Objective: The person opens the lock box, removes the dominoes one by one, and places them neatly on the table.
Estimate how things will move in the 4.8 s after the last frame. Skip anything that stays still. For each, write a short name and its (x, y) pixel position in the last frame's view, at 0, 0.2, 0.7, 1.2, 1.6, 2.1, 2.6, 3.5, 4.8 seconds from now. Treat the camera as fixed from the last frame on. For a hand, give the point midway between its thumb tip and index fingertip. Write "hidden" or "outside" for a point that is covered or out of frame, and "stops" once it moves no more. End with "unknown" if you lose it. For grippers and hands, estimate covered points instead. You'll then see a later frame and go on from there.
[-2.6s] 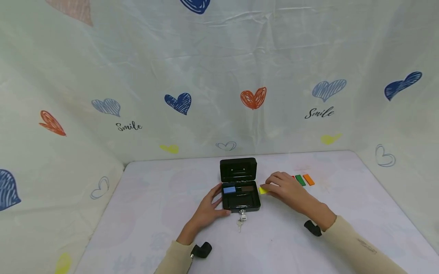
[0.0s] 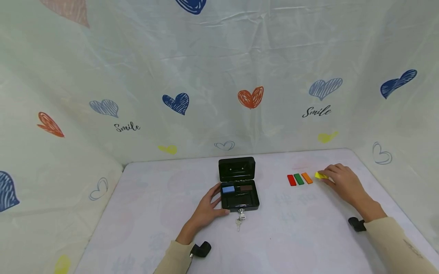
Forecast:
right hand: (322, 180) (320, 178) (317, 179) (316, 179) (316, 177) (304, 178) (278, 184) (247, 192) (243, 193)

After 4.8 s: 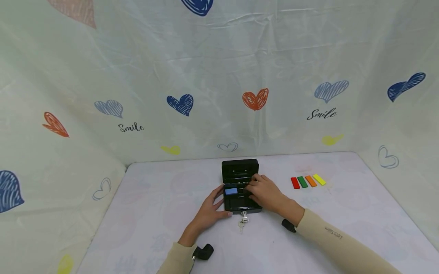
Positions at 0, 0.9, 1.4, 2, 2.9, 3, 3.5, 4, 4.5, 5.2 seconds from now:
brown domino: (248, 192) (248, 194) (251, 196) (263, 194) (285, 188) (288, 187) (302, 187) (313, 185) (323, 180) (330, 175)
right hand: (246, 195) (247, 200) (247, 201) (258, 198) (282, 191) (285, 191) (300, 190) (312, 188) (322, 183) (329, 179)

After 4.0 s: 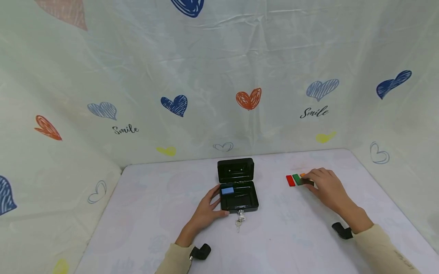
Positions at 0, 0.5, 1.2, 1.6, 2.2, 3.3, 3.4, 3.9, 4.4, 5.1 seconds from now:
brown domino: (307, 182) (317, 177) (323, 172) stops
right hand: (306, 185) (316, 180) (323, 176) (322, 175) (322, 174) (265, 184) (260, 185) (239, 191) (228, 194) (226, 196)

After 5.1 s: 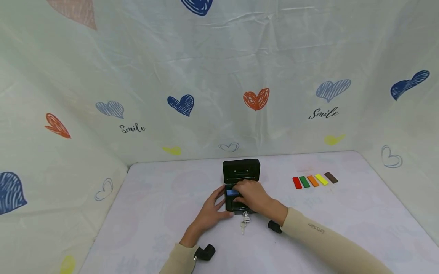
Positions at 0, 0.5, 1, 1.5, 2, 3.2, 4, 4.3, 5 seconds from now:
light blue domino: (233, 193) (234, 197) (236, 196) (254, 190) (267, 192) (300, 191) (320, 186) (326, 182) (338, 175)
right hand: (232, 197) (231, 199) (234, 200) (251, 196) (265, 196) (299, 195) (321, 190) (327, 187) (339, 179)

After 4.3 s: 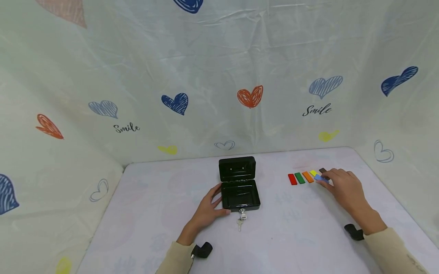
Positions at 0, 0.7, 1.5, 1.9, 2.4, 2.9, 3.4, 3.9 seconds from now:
light blue domino: (320, 178) (332, 171) stops
right hand: (322, 183) (333, 174) (335, 173) (333, 174) (334, 175) (334, 172) (329, 173) (326, 180)

